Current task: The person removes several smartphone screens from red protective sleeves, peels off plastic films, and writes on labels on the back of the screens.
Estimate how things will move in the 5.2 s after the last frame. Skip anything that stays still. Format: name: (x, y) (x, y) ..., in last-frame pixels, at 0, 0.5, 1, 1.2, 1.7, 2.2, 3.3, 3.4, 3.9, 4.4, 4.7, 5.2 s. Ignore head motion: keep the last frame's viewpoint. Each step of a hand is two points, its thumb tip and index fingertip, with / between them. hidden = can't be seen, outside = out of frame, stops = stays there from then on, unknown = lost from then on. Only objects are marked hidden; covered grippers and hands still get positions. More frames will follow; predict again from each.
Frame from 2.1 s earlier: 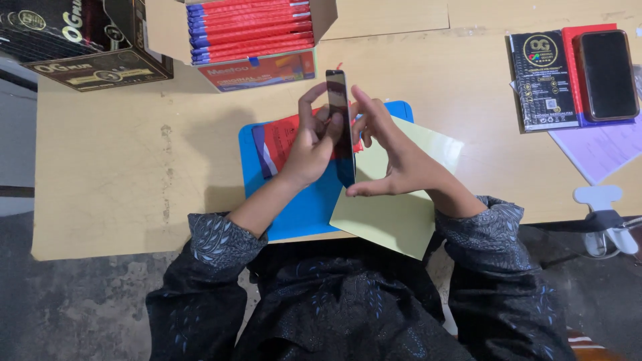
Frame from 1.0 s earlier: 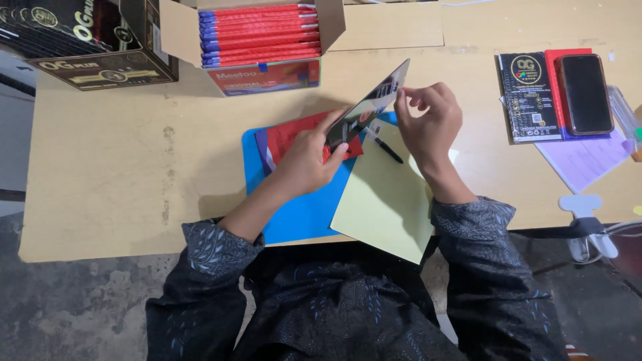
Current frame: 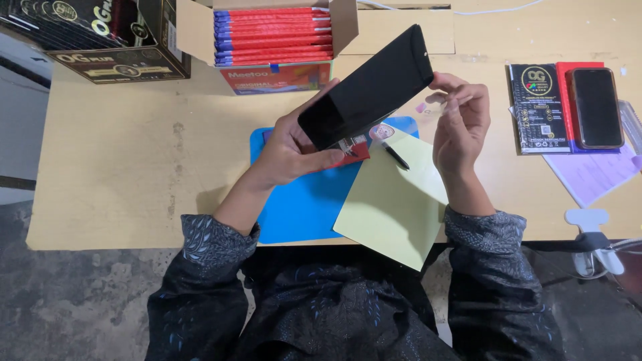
smartphone screen: (366, 88) (348, 97) (342, 108) (340, 115) (336, 127) (340, 123) (327, 103) (326, 102) (342, 118) (354, 135) stops
clear printed plastic film: (391, 128) (354, 148) (339, 166) (332, 169) (321, 172) (323, 170) (339, 151) (339, 149) (344, 119) (356, 122) (356, 119) (357, 126)
left hand: (344, 161)/(335, 84) (308, 145)/(311, 93) (294, 139)/(302, 84) (287, 137)/(297, 86) (291, 130)/(301, 86) (293, 128)/(304, 79) (295, 152)/(300, 84) (295, 148)/(301, 85) (301, 124)/(310, 129) (305, 125)/(310, 142) (310, 109)/(308, 140) (311, 115)/(333, 106)
right hand: (453, 99)/(453, 101) (422, 148)/(425, 143) (402, 171)/(406, 169) (394, 175)/(396, 174) (374, 189)/(381, 194) (378, 188)/(382, 191) (404, 150)/(405, 146) (404, 150)/(404, 146) (409, 120)/(409, 125) (425, 110)/(420, 117) (422, 107)/(417, 113) (425, 114)/(421, 117)

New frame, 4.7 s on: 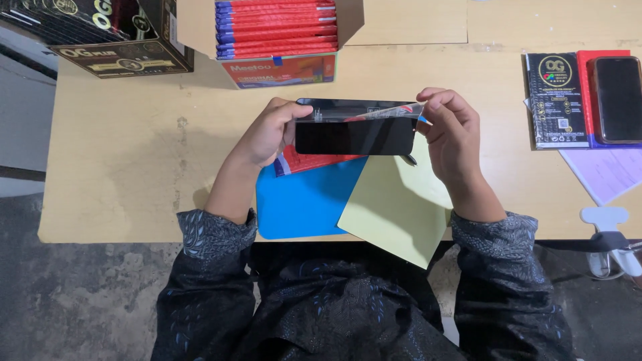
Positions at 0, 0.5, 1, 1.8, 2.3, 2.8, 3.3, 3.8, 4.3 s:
smartphone screen: (356, 127) (359, 128) (362, 118) (375, 94) (389, 98) (389, 93) (404, 145) (360, 113) (360, 109)
clear printed plastic film: (361, 113) (362, 121) (363, 117) (375, 94) (389, 98) (389, 93) hidden hidden hidden
left hand: (314, 104)/(311, 135) (314, 110)/(337, 101) (313, 97)/(331, 103) (323, 103)/(340, 80) (338, 121)/(355, 102) (324, 112)/(343, 98) (363, 146)/(376, 125) (352, 125)/(352, 99) (357, 142)/(350, 103)
right hand: (431, 100)/(426, 107) (434, 108)/(430, 111) (434, 108)/(432, 115) (361, 149)/(356, 131) (403, 106)/(394, 97) (489, 75)/(477, 53) (443, 133)/(449, 128) (408, 120)/(406, 119) (395, 128)/(396, 122)

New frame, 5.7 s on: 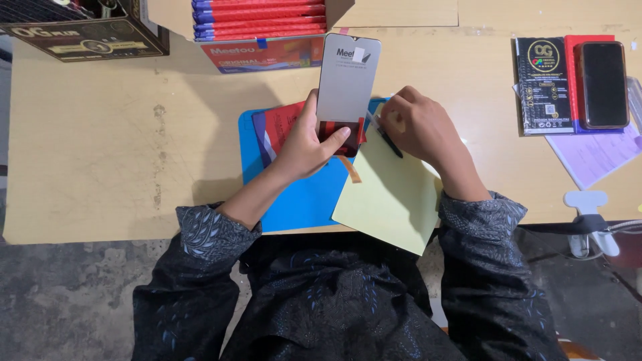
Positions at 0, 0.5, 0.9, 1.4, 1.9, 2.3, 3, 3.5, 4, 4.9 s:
smartphone screen: (347, 95) (345, 91) (350, 95) (363, 106) (369, 111) (370, 113) (382, 127) (374, 118) (332, 113) (345, 128)
black and clear pen: (384, 136) (384, 136) (384, 136) (384, 136) (384, 136) (384, 136) (384, 136) (384, 136) (396, 116) (402, 107)
white barcode label: hidden (391, 129) (394, 112) (368, 112) (368, 102) (371, 100) (385, 114) (380, 104) (324, 96) (338, 115)
left hand: (346, 131)/(339, 94) (353, 134)/(342, 92) (353, 136)/(345, 93) (359, 140)/(355, 107) (361, 141)/(360, 109) (365, 145)/(365, 112) (371, 161)/(373, 122) (366, 150)/(365, 107) (341, 109)/(332, 108) (352, 133)/(344, 124)
right hand: (384, 124)/(387, 117) (392, 129)/(398, 123) (393, 107)/(406, 105) (369, 111)/(385, 108) (372, 107)/(389, 103) (375, 103)/(391, 100) (369, 111)/(408, 93) (418, 104)/(406, 64) (391, 143)/(392, 120) (352, 96)/(361, 104)

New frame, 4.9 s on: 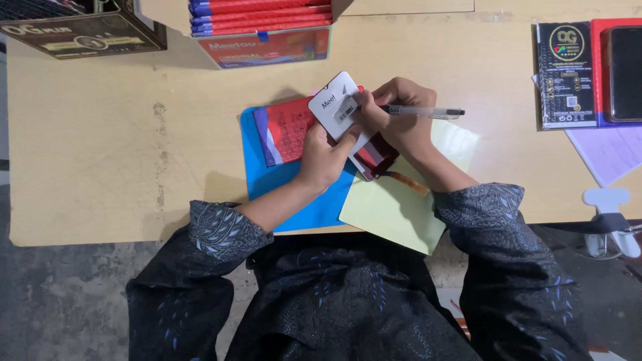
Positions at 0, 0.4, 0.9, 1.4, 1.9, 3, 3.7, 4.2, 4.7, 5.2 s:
smartphone screen: (352, 125) (351, 125) (351, 125) (350, 126) (353, 125) (400, 124) (429, 45) hidden hidden hidden
red protective sleeve: (296, 129) (296, 129) (296, 129) (296, 129) (296, 129) (296, 129) (320, 107) (322, 107) outside (266, 4)
black and clear pen: (416, 110) (409, 110) (413, 112) (413, 115) (423, 111) (396, 132) stops
white barcode label: (345, 111) (344, 112) (345, 112) (344, 112) (346, 111) (404, 104) hidden hidden hidden hidden
left hand: (359, 130)/(351, 121) (356, 131)/(349, 122) (355, 129)/(349, 120) (355, 131)/(348, 121) (358, 131)/(350, 117) (351, 114)/(355, 90) (367, 134)/(334, 62) (360, 144)/(327, 57) outside (307, 34)/outside
right hand: (359, 91)/(369, 99) (361, 92)/(371, 102) (364, 91)/(374, 103) (365, 93)/(374, 104) (373, 89)/(383, 104) (426, 78)/(413, 65) (487, 38)/(500, 21) (361, 123)/(359, 97) (410, 87)/(410, 73) (411, 84)/(403, 85)

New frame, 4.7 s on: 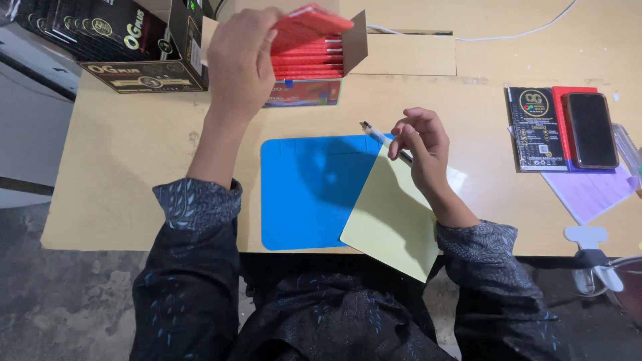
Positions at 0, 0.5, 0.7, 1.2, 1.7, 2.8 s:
red protective sleeve: (296, 29) (293, 62) hidden hidden hidden hidden
red Meetoo cardboard box: (293, 64) (293, 64) (290, 64) (315, 117) (347, 182) (350, 184)
left hand: (284, 36)/(278, 20) (325, 84)/(309, 58) (308, 112)/(304, 62) (324, 153)/(332, 130) (358, 218)/(338, 182) (322, 215)/(309, 210)
right hand: (406, 127)/(405, 116) (407, 125)/(400, 125) (404, 125)/(398, 126) (409, 127)/(407, 107) (402, 161)/(390, 131) (381, 211)/(385, 208)

